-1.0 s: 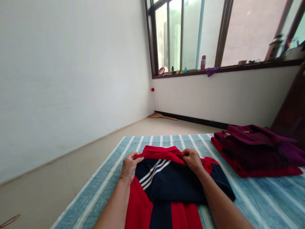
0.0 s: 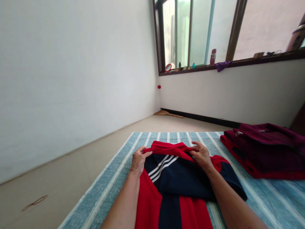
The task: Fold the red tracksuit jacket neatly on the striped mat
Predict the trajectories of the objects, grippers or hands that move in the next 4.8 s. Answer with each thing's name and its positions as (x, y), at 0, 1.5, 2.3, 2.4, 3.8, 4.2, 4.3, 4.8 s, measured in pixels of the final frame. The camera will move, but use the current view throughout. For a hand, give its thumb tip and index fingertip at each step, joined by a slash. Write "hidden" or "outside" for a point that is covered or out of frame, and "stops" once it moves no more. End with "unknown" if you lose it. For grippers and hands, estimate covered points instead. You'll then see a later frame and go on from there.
red and navy tracksuit jacket: (174, 188) (174, 190) (174, 193) stops
left hand: (153, 152)/(149, 150) (150, 148)/(150, 145) (151, 148)/(151, 149) (152, 148)/(151, 148) (155, 149)/(153, 146) (155, 152)/(156, 150) (156, 155)/(158, 155) (161, 161)/(161, 164)
right hand: (190, 151)/(191, 143) (187, 158)/(193, 160) (192, 161)/(195, 161) stops

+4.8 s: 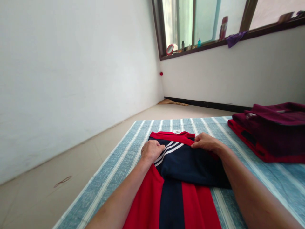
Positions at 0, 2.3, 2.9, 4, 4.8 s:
left hand: (162, 147)/(162, 150) (85, 173)/(89, 170) (168, 151)/(164, 142) (170, 149)/(164, 141) (171, 150)/(165, 141)
right hand: (193, 147)/(197, 148) (193, 148)/(197, 150) (193, 147)/(197, 149) (226, 137)/(224, 138) (278, 170)/(283, 165)

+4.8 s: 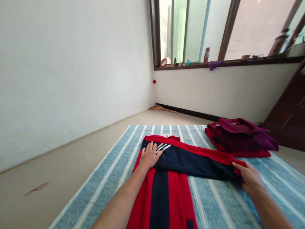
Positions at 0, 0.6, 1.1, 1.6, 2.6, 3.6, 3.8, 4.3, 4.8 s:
red and navy tracksuit jacket: (163, 174) (161, 175) (163, 178) (163, 179) (164, 200) outside outside outside hidden
right hand: (230, 162)/(233, 159) (229, 167)/(226, 149) unknown

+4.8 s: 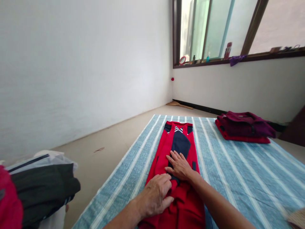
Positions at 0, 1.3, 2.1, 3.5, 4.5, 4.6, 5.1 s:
right hand: (164, 169)/(166, 157) (167, 170)/(170, 156) (166, 168)/(170, 155) (167, 168)/(170, 151) (173, 171)/(172, 161) (177, 173)/(173, 167) (204, 203)/(184, 186)

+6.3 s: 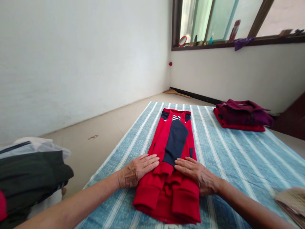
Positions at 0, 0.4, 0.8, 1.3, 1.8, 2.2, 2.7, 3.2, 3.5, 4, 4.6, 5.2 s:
red and navy tracksuit jacket: (173, 153) (173, 155) (178, 170) (177, 153) (178, 146) stops
left hand: (149, 179)/(161, 165) (154, 174)/(164, 162) outside/(169, 207) (163, 161)/(165, 166) (163, 150)/(165, 149) (163, 149)/(163, 144) (159, 146)/(156, 141) (184, 158)/(181, 146) (183, 159)/(183, 147) stops
right hand: (187, 194)/(173, 168) (189, 176)/(177, 166) outside/(189, 211) (199, 158)/(190, 162) (199, 146)/(191, 149) (194, 144)/(188, 148) (193, 145)/(187, 150) (194, 146)/(189, 148) (193, 151)/(191, 142) (188, 152)/(184, 146) (194, 140)/(190, 137) (193, 140)/(190, 141)

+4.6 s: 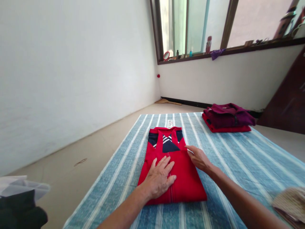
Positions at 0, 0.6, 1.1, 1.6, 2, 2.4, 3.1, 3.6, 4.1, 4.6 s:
right hand: (186, 153)/(182, 150) (185, 152)/(183, 154) (186, 151)/(188, 153) (182, 150)/(184, 151) (182, 150)/(181, 148) (181, 151)/(182, 149) stops

